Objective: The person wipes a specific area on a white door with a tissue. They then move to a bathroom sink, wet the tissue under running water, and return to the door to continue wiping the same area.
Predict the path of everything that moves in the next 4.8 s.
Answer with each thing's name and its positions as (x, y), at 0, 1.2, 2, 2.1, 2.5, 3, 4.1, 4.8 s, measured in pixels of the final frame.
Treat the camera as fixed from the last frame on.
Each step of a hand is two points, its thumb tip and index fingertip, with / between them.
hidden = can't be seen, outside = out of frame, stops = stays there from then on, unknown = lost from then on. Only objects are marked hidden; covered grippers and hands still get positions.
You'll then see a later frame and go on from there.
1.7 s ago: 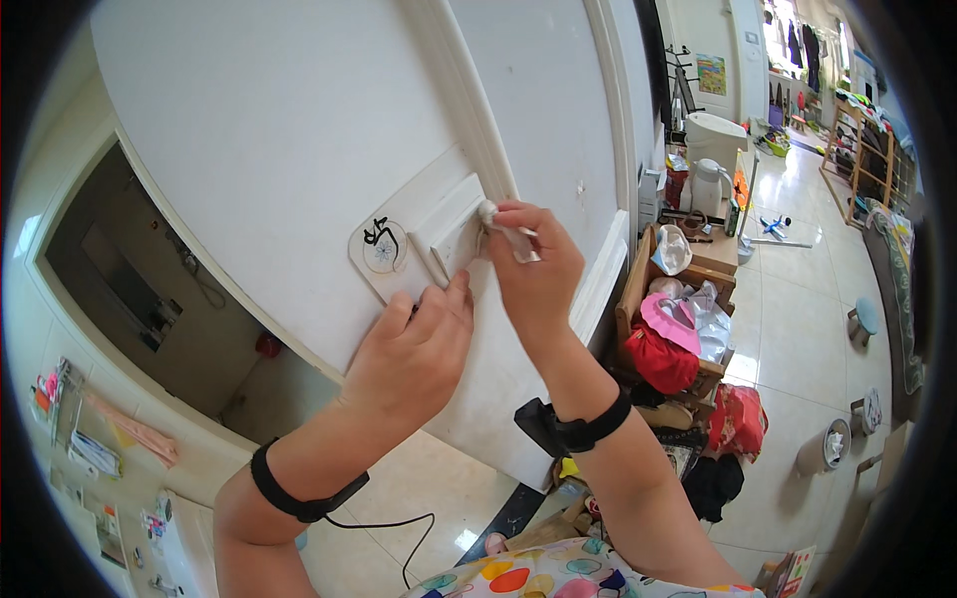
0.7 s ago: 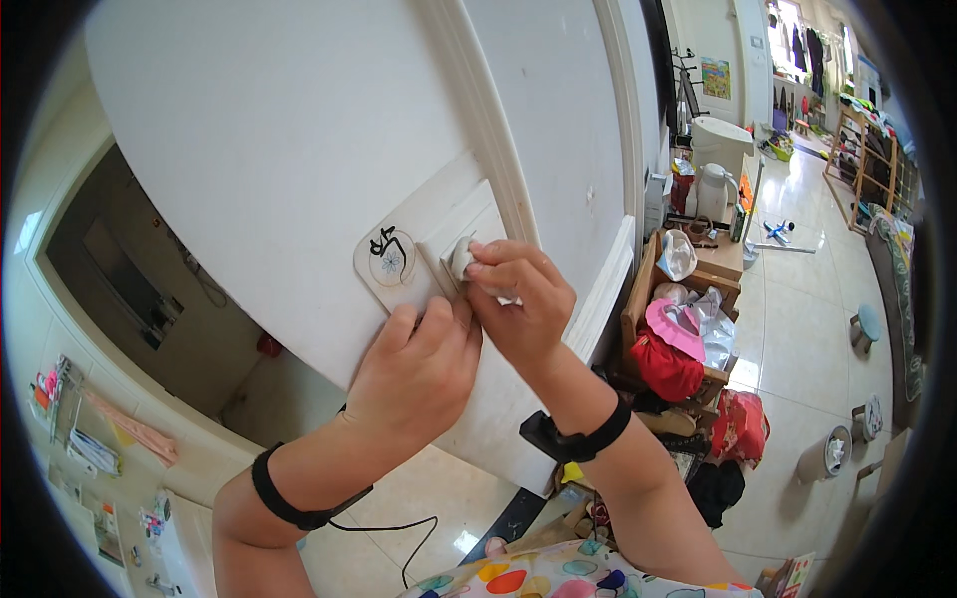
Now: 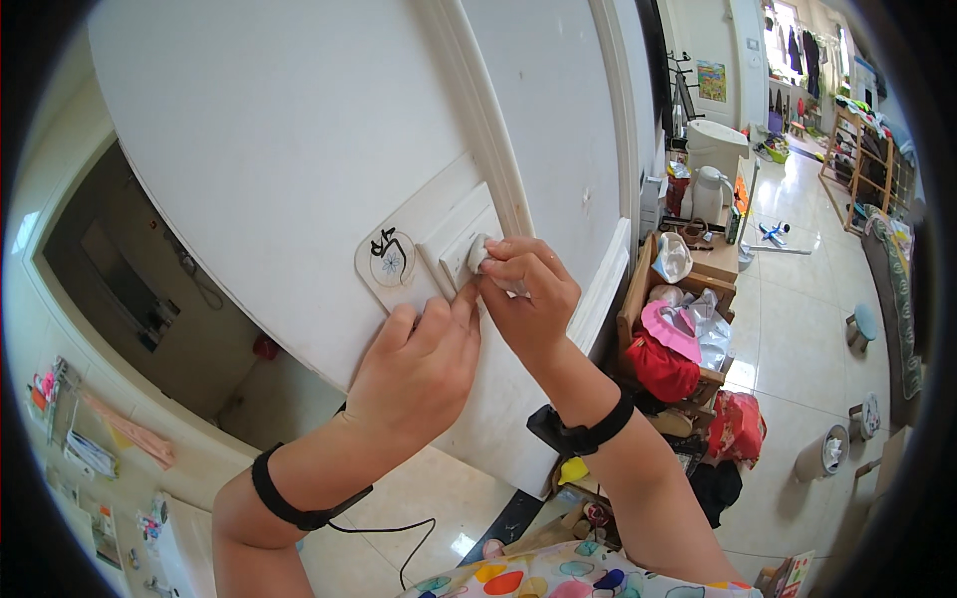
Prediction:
white tissue: (478, 254) (458, 265) (459, 289) (460, 284) (463, 270) (459, 266) (512, 281) (469, 311)
left hand: (456, 346)/(461, 308) (455, 350)/(461, 313) (456, 352)/(459, 319) (456, 350)/(459, 318) (458, 351)/(462, 316) (460, 348)/(462, 312) (459, 357)/(468, 319) (431, 388)/(449, 369)
right hand: (485, 258)/(494, 264) (468, 272)/(474, 279) (472, 288)/(475, 291) (473, 286)/(477, 291) (478, 281)/(482, 283) (477, 277)/(483, 280) (509, 291)/(518, 280) (474, 315)/(477, 300)

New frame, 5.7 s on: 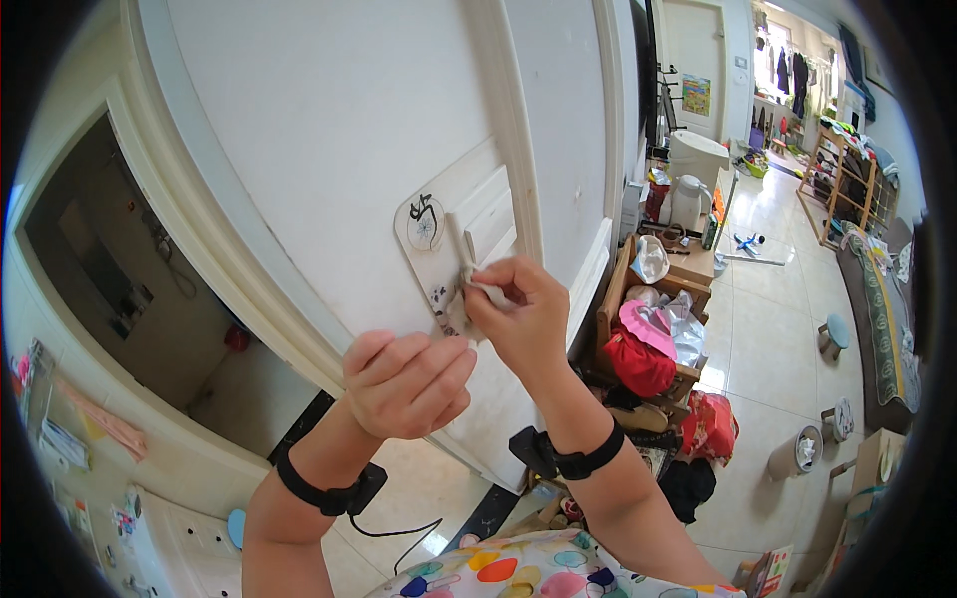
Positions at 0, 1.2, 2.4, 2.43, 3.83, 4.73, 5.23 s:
white tissue: (476, 289) (467, 296) (518, 258) (516, 260) (467, 323) (533, 269) (525, 196)
left hand: (441, 374)/(464, 360) (441, 373)/(463, 361) (436, 377)/(452, 365) (436, 376)/(453, 364) (440, 379)/(450, 365) (435, 388)/(446, 378) (436, 353)/(462, 313)
right hand: (473, 289)/(479, 281) (469, 289)/(478, 288) (511, 258)/(515, 248) (509, 258)/(514, 248) (452, 323)/(468, 306) (522, 268)/(524, 246) (523, 206)/(517, 187)

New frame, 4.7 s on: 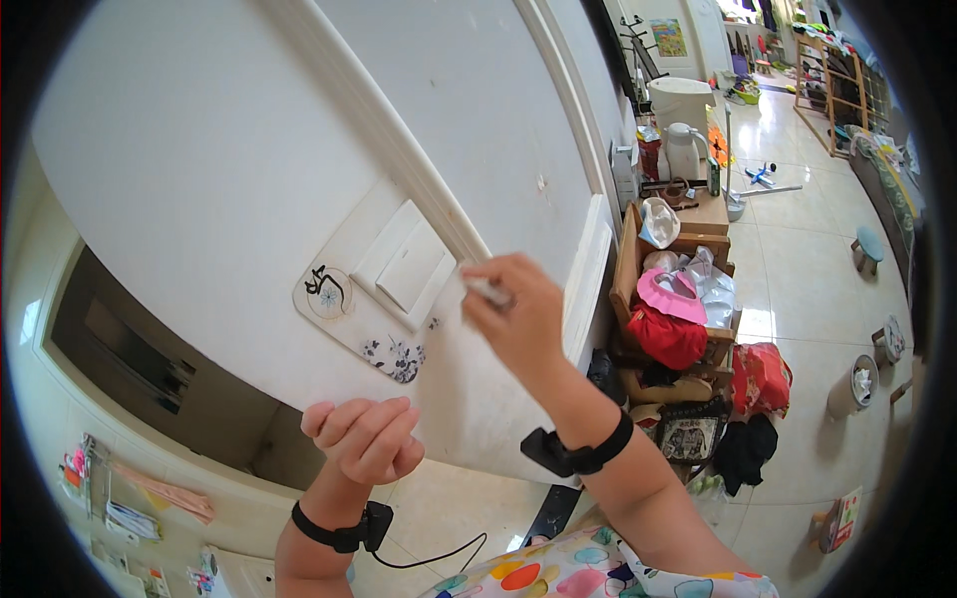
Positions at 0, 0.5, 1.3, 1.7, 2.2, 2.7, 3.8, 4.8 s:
white tissue: (484, 290) (451, 219) (432, 221) (445, 229) (438, 223) (434, 219) (430, 252) (446, 275)
left hand: (401, 430)/(410, 419) (400, 396)/(409, 357) (396, 344)/(410, 298) (398, 340)/(410, 297) (397, 344)/(409, 299) (398, 347)/(410, 301) (405, 371)/(419, 333) (398, 428)/(419, 415)
right hand: (473, 291)/(468, 269) (453, 229)/(440, 213) (434, 231)/(425, 221) (443, 239)/(436, 230) (439, 232)/(434, 225) (444, 230)/(440, 212) (440, 258)/(427, 245) (456, 274)/(427, 250)

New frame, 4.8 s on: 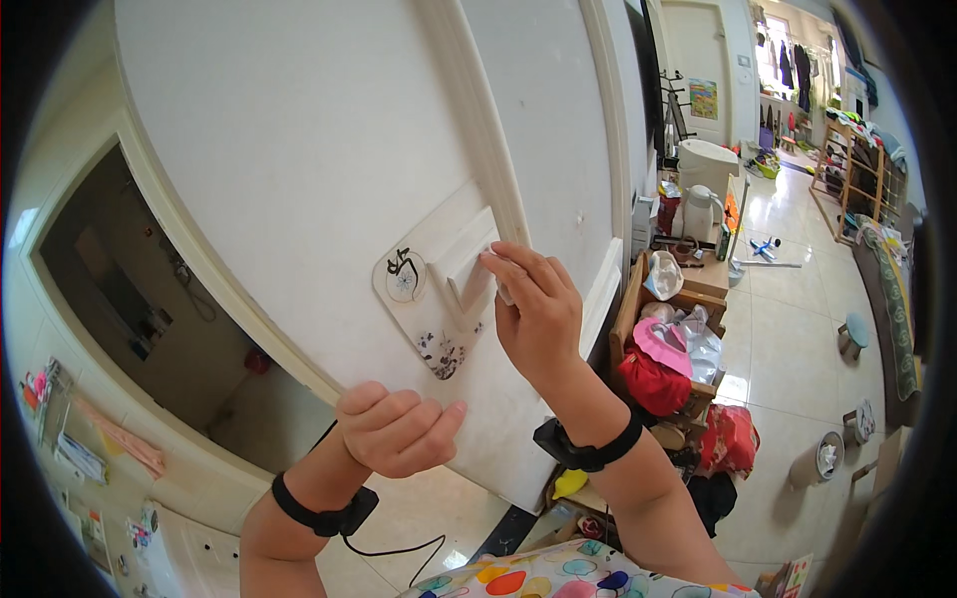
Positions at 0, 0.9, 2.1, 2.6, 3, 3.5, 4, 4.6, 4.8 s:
white tissue: (501, 284) (522, 277) (489, 310) (494, 287) (477, 304) (461, 387) (570, 390) (483, 520) (448, 539)
left hand: (428, 423)/(454, 412) (438, 421)/(452, 407) (418, 314)/(443, 269) (410, 303)/(444, 257) (399, 304)/(445, 254) (404, 314)/(441, 264) (432, 464)/(438, 439) (481, 529)/(472, 512) (446, 549)/(438, 536)
right hand: (508, 285)/(491, 256) (507, 293)/(518, 274) (481, 314)/(493, 290) (490, 296)/(501, 277) (471, 304)/(479, 287) (451, 384)/(464, 373) (570, 380)/(578, 377) (483, 522)/(493, 513) (449, 539)/(458, 534)

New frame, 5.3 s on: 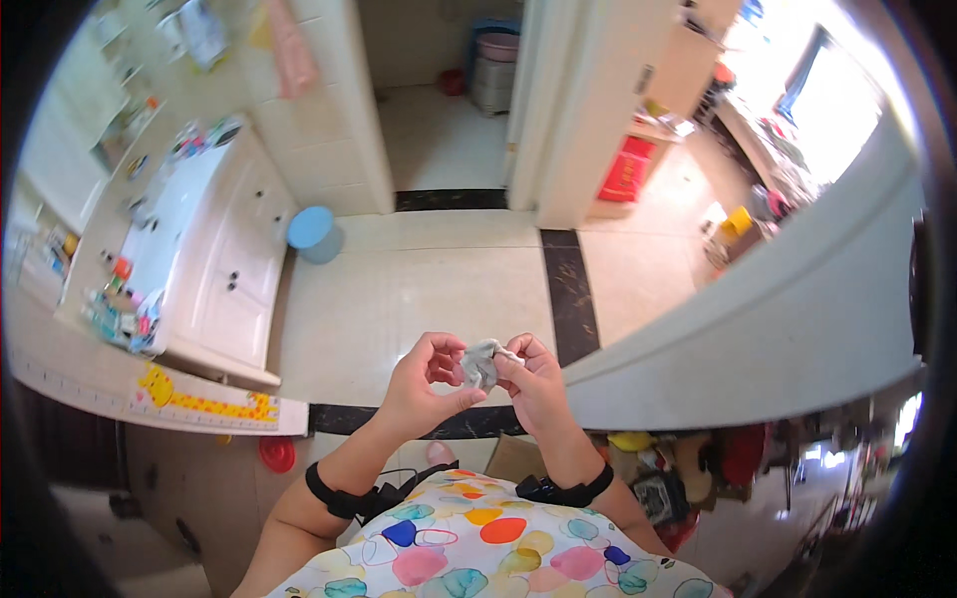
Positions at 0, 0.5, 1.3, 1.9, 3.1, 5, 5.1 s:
white tissue: (480, 365) (326, 295) (229, 215) (166, 195) (174, 230) (175, 217) (175, 217)
left hand: (480, 394)/(462, 347) (311, 296)/(325, 297) (218, 213)/(216, 216) (164, 194)/(165, 199) (167, 234)/(169, 236) (170, 219)/(175, 228) (169, 220)/(173, 228)
right hand: (498, 356)/(508, 355) (329, 288)/(336, 277) (221, 211)/(224, 217) (164, 188)/(166, 187) (133, 197)/(135, 204) (169, 211)/(172, 215) (170, 211)/(173, 216)

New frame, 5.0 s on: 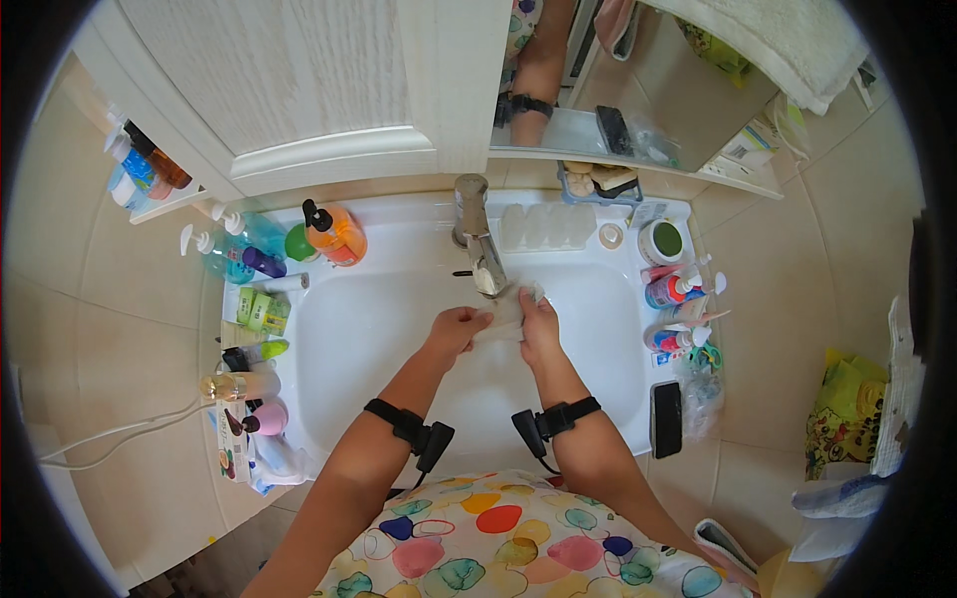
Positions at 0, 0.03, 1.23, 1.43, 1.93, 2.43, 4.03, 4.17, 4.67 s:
white tissue: (504, 315) (504, 316) (490, 328) (492, 326) (537, 316) (507, 322) (513, 318) (505, 314) (507, 312)
left hand: (492, 315)/(483, 317) (491, 313)/(482, 315) (486, 328)/(483, 310) (476, 311)/(477, 307) (441, 294)/(447, 288) (495, 324)/(499, 317) (519, 335)/(508, 297) (504, 312)/(495, 288) (473, 309)/(480, 307)
right hand: (517, 290)/(513, 288) (516, 290)/(513, 290) (493, 331)/(493, 307) (506, 326)/(503, 299) (537, 299)/(532, 291) (511, 297)/(499, 295) (512, 302)/(489, 296) (510, 307)/(488, 298) (530, 287)/(524, 279)

